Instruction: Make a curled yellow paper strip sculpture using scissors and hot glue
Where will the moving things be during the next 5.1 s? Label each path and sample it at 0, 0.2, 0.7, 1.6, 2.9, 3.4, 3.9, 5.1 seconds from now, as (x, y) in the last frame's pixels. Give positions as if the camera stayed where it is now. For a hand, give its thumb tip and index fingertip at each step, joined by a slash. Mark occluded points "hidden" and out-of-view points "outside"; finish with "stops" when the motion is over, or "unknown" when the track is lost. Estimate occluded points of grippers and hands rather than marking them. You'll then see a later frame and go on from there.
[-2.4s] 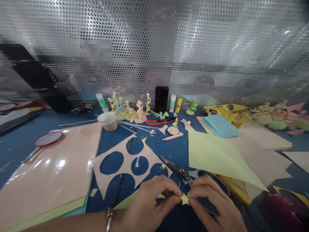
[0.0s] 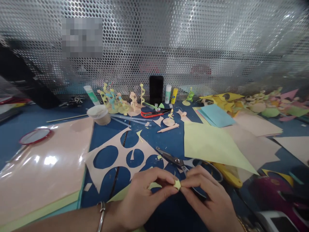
left hand: (175, 187)/(174, 184) (173, 185)/(175, 186) (176, 185)/(177, 183) (176, 190)/(175, 180) (173, 181)/(176, 187) (172, 180)/(177, 185) (173, 184)/(174, 183) outside
right hand: (183, 184)/(182, 190) (183, 186)/(181, 187) (184, 183)/(181, 189) (180, 185)/(178, 183) (180, 184)/(179, 188) (181, 184)/(180, 188) (182, 183)/(182, 187) (211, 184)/(206, 183)

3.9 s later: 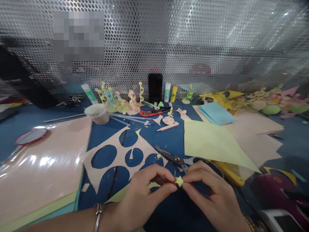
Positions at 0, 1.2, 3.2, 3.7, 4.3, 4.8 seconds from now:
small yellow paper star: (179, 182) hidden (154, 134) (102, 95) (150, 124) (158, 137)
square yellow paper sheet: (211, 142) (211, 142) hidden (156, 105) (132, 143) (132, 143)
yellow hot glue gun: (230, 172) (230, 172) (230, 172) (230, 172) (211, 157) (225, 141)
left hand: (174, 183)/(174, 182) outside (155, 131)/(154, 130) (103, 100)/(98, 94) (151, 126)/(149, 124) (160, 140)/(159, 133)
right hand: (183, 182)/(182, 186) (213, 183)/(208, 182) unknown

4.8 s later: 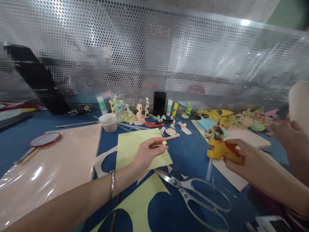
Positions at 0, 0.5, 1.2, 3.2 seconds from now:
small yellow paper star: (165, 143) (169, 151) (187, 178) (172, 156)
yellow hot glue gun: (221, 149) (210, 159) (211, 171) hidden
left hand: (167, 146)/(166, 141) (172, 154)/(168, 151) (189, 183)/(184, 176) (175, 159)/(173, 155)
right hand: (224, 156)/(224, 145) (211, 163)/(197, 167) (194, 181)/(191, 175) unknown

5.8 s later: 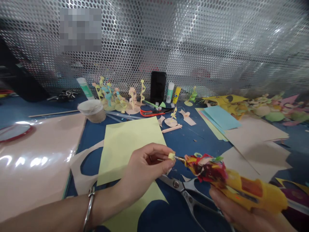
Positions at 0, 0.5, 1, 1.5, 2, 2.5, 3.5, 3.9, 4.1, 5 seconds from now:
small yellow paper star: (172, 157) (171, 154) (169, 149) (161, 144) (161, 145) (166, 149) (172, 157) (173, 158) stops
yellow hot glue gun: hidden (233, 178) (209, 155) (205, 149) stops
curled yellow strip sculpture with round pink base: (172, 119) (172, 119) (172, 119) (172, 119) (173, 116) (189, 175) (190, 178) (190, 179) (190, 178) (188, 176)
left hand: (174, 161)/(173, 155) (174, 160)/(172, 153) (171, 154)/(167, 147) (165, 148)/(161, 141) (165, 148)/(161, 141) (168, 154)/(166, 147) (174, 164)/(173, 155) (176, 165)/(175, 157) stops

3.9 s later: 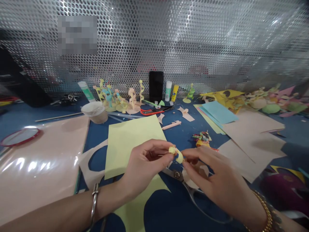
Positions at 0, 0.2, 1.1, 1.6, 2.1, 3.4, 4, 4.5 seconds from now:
small yellow paper star: (172, 150) (172, 151) (172, 152) (172, 152) (172, 152) (177, 150) (182, 147) (181, 146)
curled yellow strip sculpture with round pink base: (188, 167) (187, 166) (186, 165) (185, 165) (186, 165) (187, 175) (194, 168) (202, 177)
left hand: (175, 156)/(174, 149) (174, 155)/(173, 148) (175, 156)/(173, 150) (175, 156)/(173, 151) (175, 157)/(174, 152) (167, 154)/(176, 146) (164, 149)/(173, 145) (164, 147)/(170, 143)
right hand: (186, 161)/(181, 159) (186, 161)/(180, 159) (185, 161)/(179, 160) (185, 161)/(179, 161) (185, 161)/(180, 163) (182, 166)/(179, 167) (188, 161)/(183, 160) (189, 161)/(184, 159)

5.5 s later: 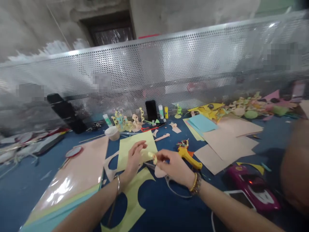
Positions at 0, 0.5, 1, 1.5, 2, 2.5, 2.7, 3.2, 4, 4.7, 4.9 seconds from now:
small yellow paper star: (151, 155) (151, 159) (155, 155) (154, 155) (155, 155) (155, 154) (154, 155) (152, 150) (155, 153) (158, 150) (156, 149)
left hand: (142, 144)/(146, 143) (139, 145)/(142, 143) (146, 152)/(150, 149) (152, 152)/(157, 157) (154, 156)/(157, 159) (150, 151)/(157, 153) (153, 155)/(156, 155) (151, 150)/(152, 153) (152, 152)/(154, 154) (154, 163)/(157, 159) (154, 161)/(156, 158)
right hand: (159, 163)/(154, 162) (157, 166)/(154, 167) (154, 164)/(155, 166) (153, 164)/(154, 166) (152, 165)/(154, 167) (153, 164)/(154, 165) (152, 164)/(154, 166) (156, 158)/(155, 160) (156, 168)/(157, 159) (157, 163)/(160, 152) (157, 162)/(160, 153)

